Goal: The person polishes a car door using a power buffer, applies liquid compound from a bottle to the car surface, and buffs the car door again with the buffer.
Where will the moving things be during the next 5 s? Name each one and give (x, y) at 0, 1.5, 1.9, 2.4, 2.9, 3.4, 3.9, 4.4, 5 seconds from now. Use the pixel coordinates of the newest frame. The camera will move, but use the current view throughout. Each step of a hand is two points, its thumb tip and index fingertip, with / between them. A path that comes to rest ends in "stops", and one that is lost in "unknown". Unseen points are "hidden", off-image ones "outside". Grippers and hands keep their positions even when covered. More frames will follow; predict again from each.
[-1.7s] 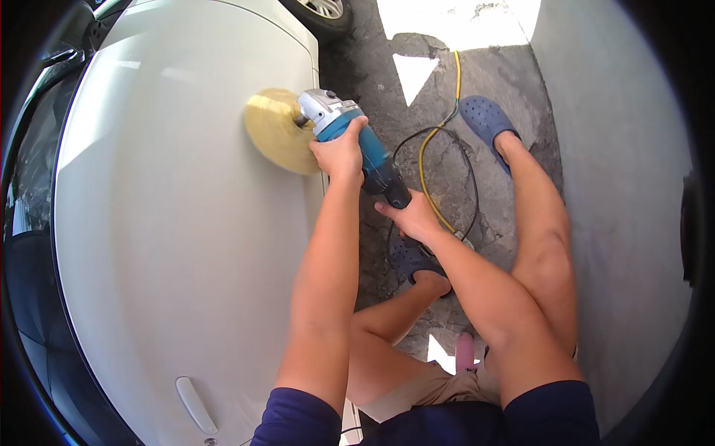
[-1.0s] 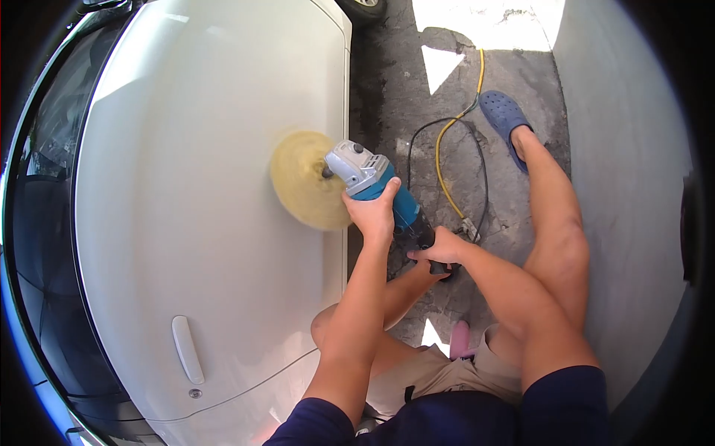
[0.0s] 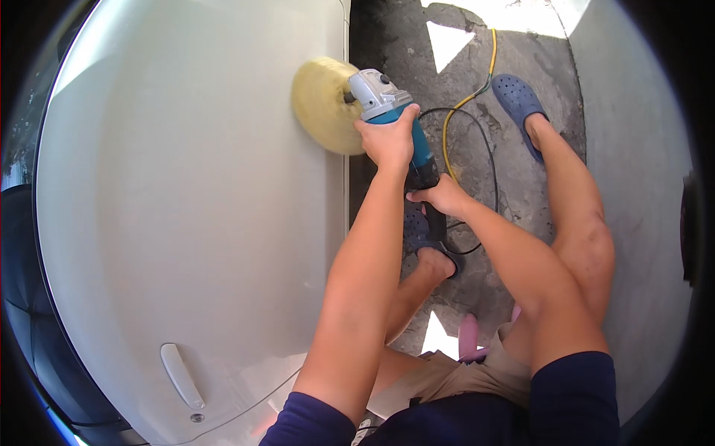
teal power buffer with yellow pad: (378, 109) (374, 130) (370, 236) (375, 265) (375, 247) (372, 251) (365, 158) (358, 247) (353, 183)
left hand: (414, 108)/(367, 118) (414, 121)/(362, 131) (406, 234)/(362, 231) (408, 276)/(364, 267) (408, 254)/(364, 249) (409, 252)/(362, 252) (406, 159)/(353, 161) (399, 252)/(346, 246) (395, 185)/(339, 186)
right hand: (410, 198)/(418, 200) (432, 204)/(438, 192) (441, 287)/(447, 264) (434, 317)/(443, 292) (438, 301)/(444, 275) (428, 294)/(431, 268) (413, 232)/(418, 201) (412, 288)/(416, 260) (400, 246)/(409, 211)

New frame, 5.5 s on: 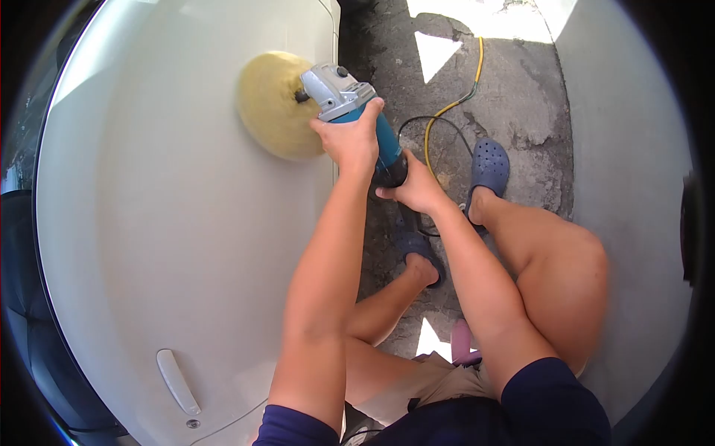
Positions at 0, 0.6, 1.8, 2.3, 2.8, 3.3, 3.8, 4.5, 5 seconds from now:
teal power buffer with yellow pad: (341, 108) (254, 371) (320, 193) (329, 248) (310, 77) (317, 154) (316, 283) (319, 321) (324, 307)
left hand: (379, 103)/(323, 115) (315, 410)/(248, 316) (365, 226)/(310, 202) (370, 256)/(314, 256) (351, 82)/(293, 83) (359, 164)/(301, 164) (363, 287)/(299, 285) (368, 323)/(317, 315) (365, 320)/(322, 311)
right hand: (381, 191)/(396, 154) (487, 143)/(497, 141) (406, 231)/(381, 248) (401, 237)/(395, 264) (379, 109)/(355, 145) (381, 174)/(363, 204) (332, 247)/(326, 266) (322, 341)/(325, 302) (341, 346)/(343, 292)

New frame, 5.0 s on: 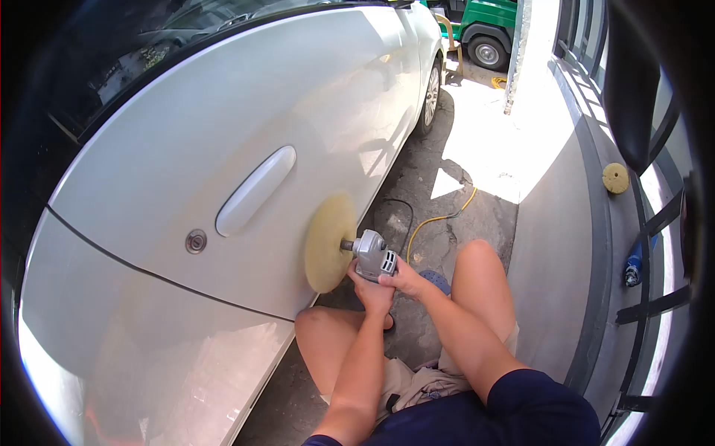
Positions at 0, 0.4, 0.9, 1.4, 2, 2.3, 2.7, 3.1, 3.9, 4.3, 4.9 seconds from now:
teal power buffer with yellow pad: (368, 253) (369, 235) (395, 167) (377, 209) (372, 242) (379, 201) (395, 177) (392, 189) (387, 223) (384, 213) (384, 212)
left hand: (395, 271)/(357, 260) (392, 255)/(355, 237) (411, 193)/(381, 174) (399, 236)/(361, 217) (393, 265)/(358, 247) (398, 231)/(364, 207) (411, 206)/(381, 187) (411, 218)/(379, 201) (411, 248)/(377, 234) (411, 242)/(372, 222) (414, 240)/(376, 220)
right hand: (377, 280)/(378, 254) (368, 271)/(373, 238) (395, 193)/(396, 184) (374, 245)/(377, 219) (367, 274)/(374, 247) (375, 232)/(381, 209) (394, 200)/(396, 191) (395, 213)/(394, 206) (388, 253)/(395, 231) (381, 249)/(395, 222) (379, 248)/(395, 218)

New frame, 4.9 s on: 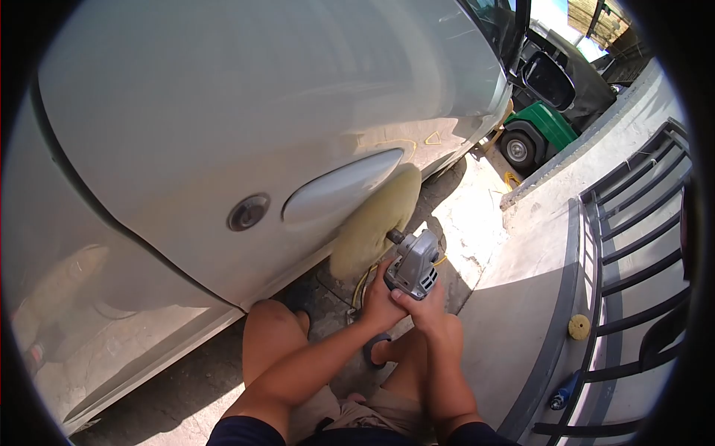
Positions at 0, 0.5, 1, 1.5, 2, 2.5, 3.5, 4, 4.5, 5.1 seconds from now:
teal power buffer with yellow pad: (409, 259) (394, 280) (389, 280) (426, 230) (405, 245) (397, 260) (376, 283) (400, 267) (387, 274) (379, 280)
left hand: (420, 299)/(394, 260) (412, 309)/(386, 277) (405, 310)/(378, 274) (427, 267)/(407, 234) (408, 280)/(387, 254) (403, 298)/(379, 268) (389, 309)/(364, 286) (415, 306)/(390, 274) (404, 312)/(369, 278) (395, 310)/(363, 282)
right hand: (392, 293)/(412, 269) (382, 316)/(404, 281) (378, 314)/(399, 278) (416, 256)/(414, 243) (401, 262)/(391, 262) (402, 277)/(391, 267) (375, 326)/(353, 325) (378, 319)/(370, 314) (363, 326)/(359, 321) (361, 327)/(356, 329)

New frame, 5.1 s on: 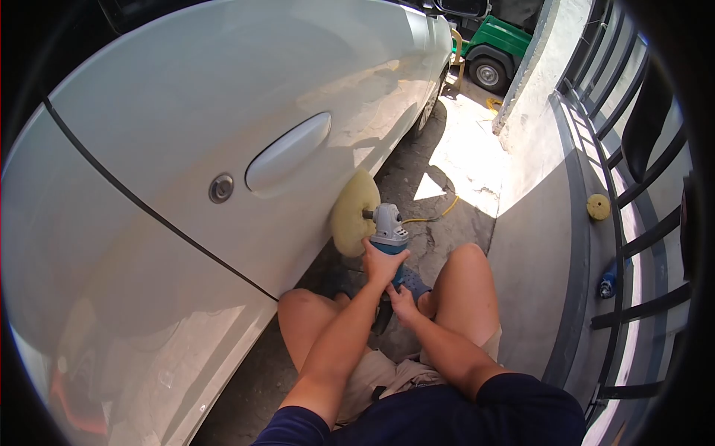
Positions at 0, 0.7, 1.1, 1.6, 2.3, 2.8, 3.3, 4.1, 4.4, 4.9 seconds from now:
teal power buffer with yellow pad: (384, 232) (396, 208) (420, 147) (410, 180) (403, 195) (401, 205) (402, 210) (435, 120) (429, 139) (417, 168)
left hand: (408, 252)/(370, 239) (419, 230)/(381, 215) (448, 168)/(406, 152) (432, 201)/(397, 187) (425, 214)/(389, 199) (420, 221)/(385, 208) (419, 223)/(387, 213) (459, 141)/(424, 119) (448, 161)/(418, 141) (433, 189)/(408, 173)
right hand: (386, 280)/(385, 285) (392, 259)/(390, 268) (416, 206)/(413, 216) (406, 231)/(400, 239) (400, 241)/(395, 250) (400, 244)/(396, 257) (401, 246)/(397, 260) (438, 162)/(431, 174) (430, 180)/(423, 192) (416, 203)/(408, 218)

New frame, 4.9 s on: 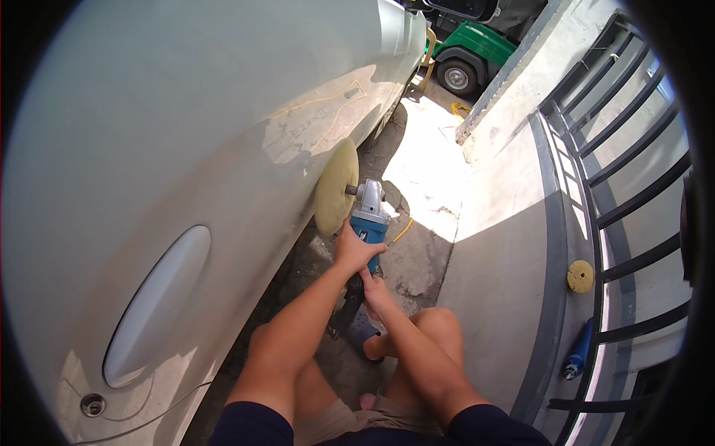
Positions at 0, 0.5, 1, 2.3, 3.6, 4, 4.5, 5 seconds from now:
teal power buffer with yellow pad: (365, 216) (358, 227) (379, 188) (381, 176) (372, 199) (381, 182) (409, 130) (394, 157)
left hand: (384, 249)/(353, 221) (374, 254)/(353, 236) (393, 216)/(368, 192) (395, 197)/(373, 181) (384, 216)/(372, 208) (393, 203)/(378, 192) (430, 153)/(396, 133) (410, 179)/(383, 163)
right hand: (361, 264)/(351, 277) (356, 268)/(347, 284) (371, 230)/(361, 245) (377, 208)/(364, 228) (365, 226)/(361, 247) (374, 211)/(366, 232) (404, 171)/(395, 186) (389, 192)/(381, 210)

